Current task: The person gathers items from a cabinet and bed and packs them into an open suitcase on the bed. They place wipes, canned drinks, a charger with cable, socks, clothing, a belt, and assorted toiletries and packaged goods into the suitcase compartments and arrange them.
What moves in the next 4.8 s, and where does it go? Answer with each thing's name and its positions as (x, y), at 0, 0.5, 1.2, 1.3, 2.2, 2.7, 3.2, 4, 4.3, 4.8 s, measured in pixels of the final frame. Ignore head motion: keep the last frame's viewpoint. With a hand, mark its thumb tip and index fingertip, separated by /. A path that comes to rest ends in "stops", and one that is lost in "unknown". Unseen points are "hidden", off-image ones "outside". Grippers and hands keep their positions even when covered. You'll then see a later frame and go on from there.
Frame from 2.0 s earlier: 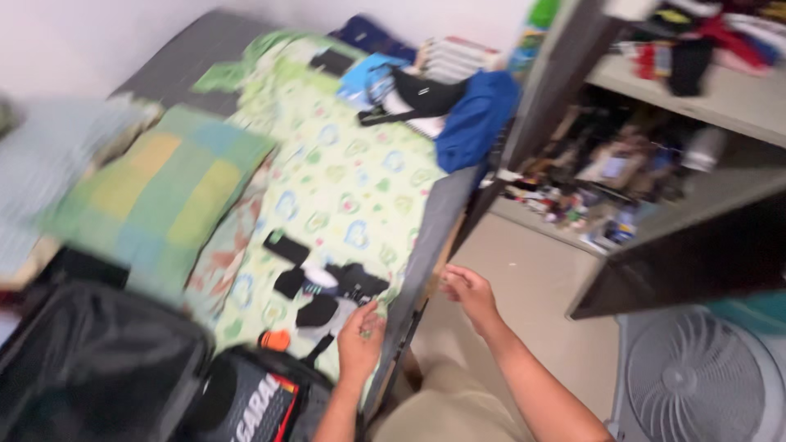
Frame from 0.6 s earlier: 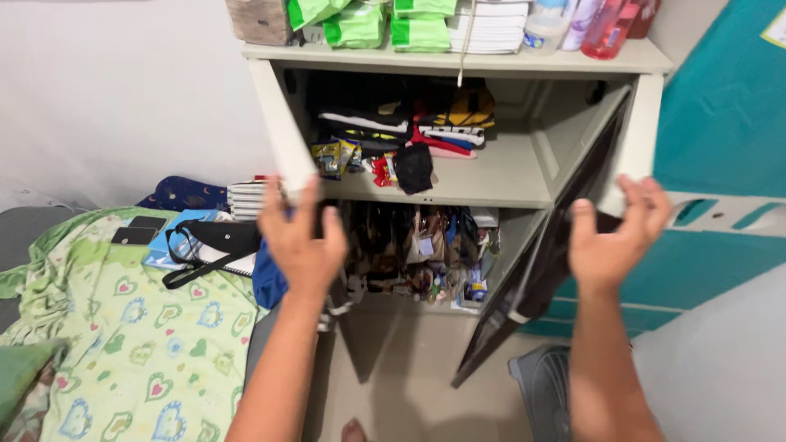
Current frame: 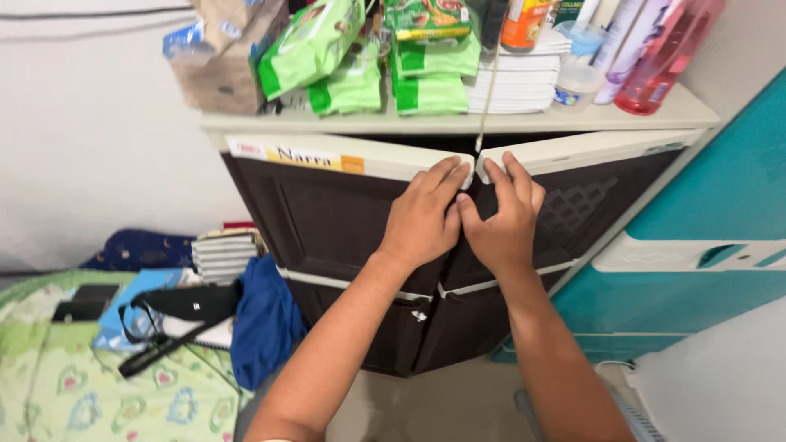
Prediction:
dark brown cabinet door with Narra label: (356, 252) (365, 272) stops
dark brown cabinet door with diamond pattern: (559, 246) (547, 229) stops
bundle of green Milo sachets: (427, 17) (443, 11) (409, 19) (407, 24) (387, 120) outside outside outside outside outside
pack of three cans: (526, 22) (526, 22) (526, 22) (526, 22) (548, 48) (315, 368) outside outside stops
left hand: (456, 203)/(467, 165) (439, 45)/outside (391, 69)/outside (385, 85)/(368, 10) (408, 193)/(376, 166) outside outside outside outside (233, 367)/(222, 356)
right hand: (464, 197)/(486, 162) (449, 173)/(464, 144) (458, 168)/(474, 141) (478, 121)/(509, 96) (577, 94)/(596, 69) (344, 384)/(337, 363) outside outside outside (334, 306)/(329, 291)

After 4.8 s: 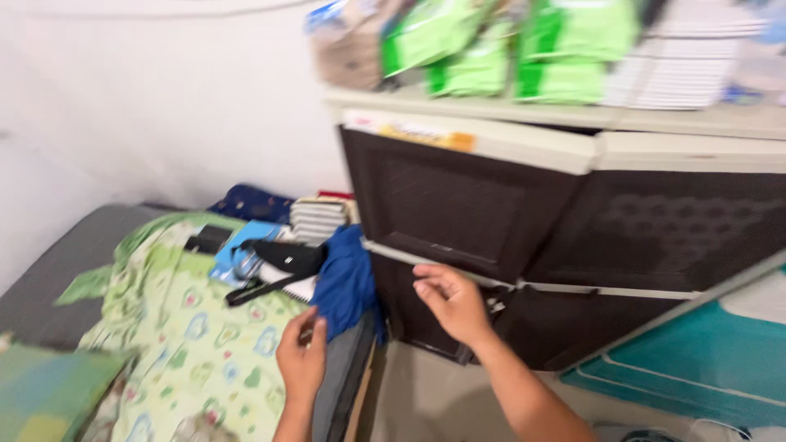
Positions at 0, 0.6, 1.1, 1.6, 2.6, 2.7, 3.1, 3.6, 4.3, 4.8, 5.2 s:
green wet wipes pack: (580, 27) (581, 15) (576, 9) (581, 19) (455, 128) (448, 167) (489, 301) (412, 368) outside (249, 439) (253, 427)
green wet wipes pack: (562, 81) (562, 81) (562, 81) (562, 81) (564, 75) (576, 101) (524, 214) (456, 307) (332, 419) (274, 385) (256, 378)
left hand: (321, 321)/(314, 309) (584, 99)/(589, 25) (588, 40)/(582, 10) (569, 75)/(593, 11) (395, 97)/(395, 92) (405, 147)/(408, 132) (491, 244)/(496, 239) (395, 370)/(400, 358) outside outside outside/(280, 433)
right hand: (420, 286)/(417, 270) (648, 68)/(668, 43) (628, 52)/(657, 21) (617, 79)/(640, 37) (614, 98)/(616, 88) (638, 114)/(649, 109) (528, 235)/(551, 206) (496, 293)/(489, 287) (343, 395)/(344, 397) (311, 394)/(323, 375) (286, 413)/(285, 373)

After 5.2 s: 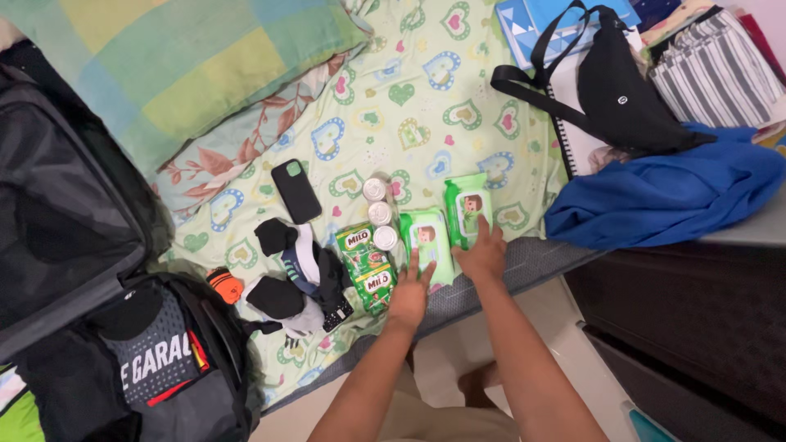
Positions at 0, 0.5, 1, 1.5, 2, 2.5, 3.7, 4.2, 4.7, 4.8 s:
left hand: (428, 286)/(434, 261) (433, 293)/(425, 273) (513, 303)/(510, 284) outside unknown
right hand: (453, 253)/(481, 216) (484, 290)/(499, 257) (636, 332)/(647, 306) outside unknown

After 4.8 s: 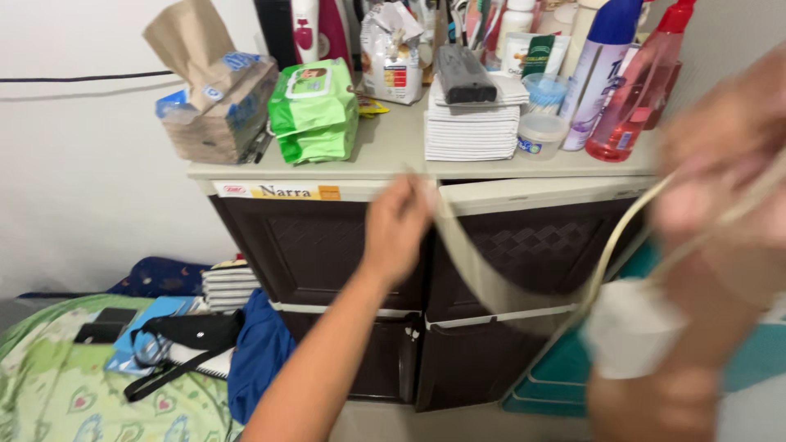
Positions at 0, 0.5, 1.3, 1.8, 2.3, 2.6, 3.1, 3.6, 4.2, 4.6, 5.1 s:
white charger with cable: (632, 329) outside outside outside outside outside outside outside outside outside outside
left hand: (442, 203)/(440, 207) (421, 433)/(423, 437) outside outside outside outside outside outside outside outside outside
right hand: (748, 92)/(759, 77) (420, 385)/(418, 349) outside outside outside outside outside outside outside outside outside

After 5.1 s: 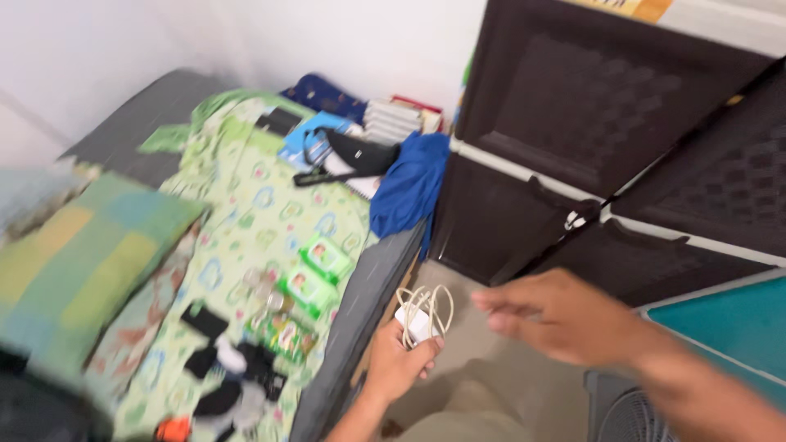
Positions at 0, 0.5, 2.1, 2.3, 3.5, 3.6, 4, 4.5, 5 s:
white charger with cable: (419, 322) (498, 49) (431, 32) (380, 86) outside outside (229, 406) (235, 321) (221, 333)
left hand: (439, 338)/(436, 328) (517, 96)/(513, 80) (449, 73)/(455, 59) (397, 118)/(400, 106) outside/(281, 439) outside outside outside outside
right hand: (497, 324)/(476, 298) outside outside (492, 51)/outside outside/(280, 432) outside (238, 414)/(241, 404) (236, 329)/(247, 309) (199, 401)/(190, 397)

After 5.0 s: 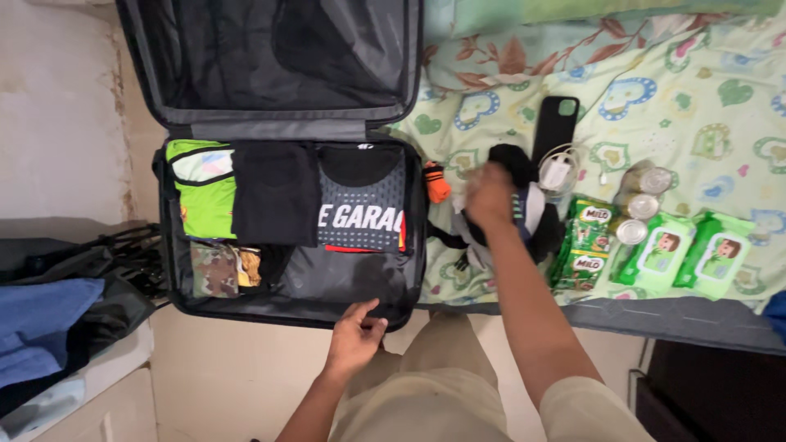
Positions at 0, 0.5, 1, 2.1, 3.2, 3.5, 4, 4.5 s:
rolled orange socks: (437, 183) (451, 204) (306, 279) (312, 279) (305, 223) (316, 216) (329, 85) (329, 85)
black mesh suitcase divider: (332, 47) (332, 47) (332, 47) (332, 47) (245, 118) (295, 195) (272, 206) (275, 195)
left hand: (383, 320)/(378, 300) (308, 316)/(309, 298) (293, 285)/(296, 258) (300, 240)/(307, 224) (215, 196)/(245, 188) (234, 312)/(243, 306) (268, 264)/(275, 254) (417, 265)/(424, 258)
right hand: (468, 186)/(466, 170) (446, 227)/(447, 213) (313, 302)/(313, 291) (314, 265)/(326, 241) (321, 224)/(349, 196) (320, 209)/(346, 188) (375, 146)/(414, 129) (466, 251)/(489, 226)

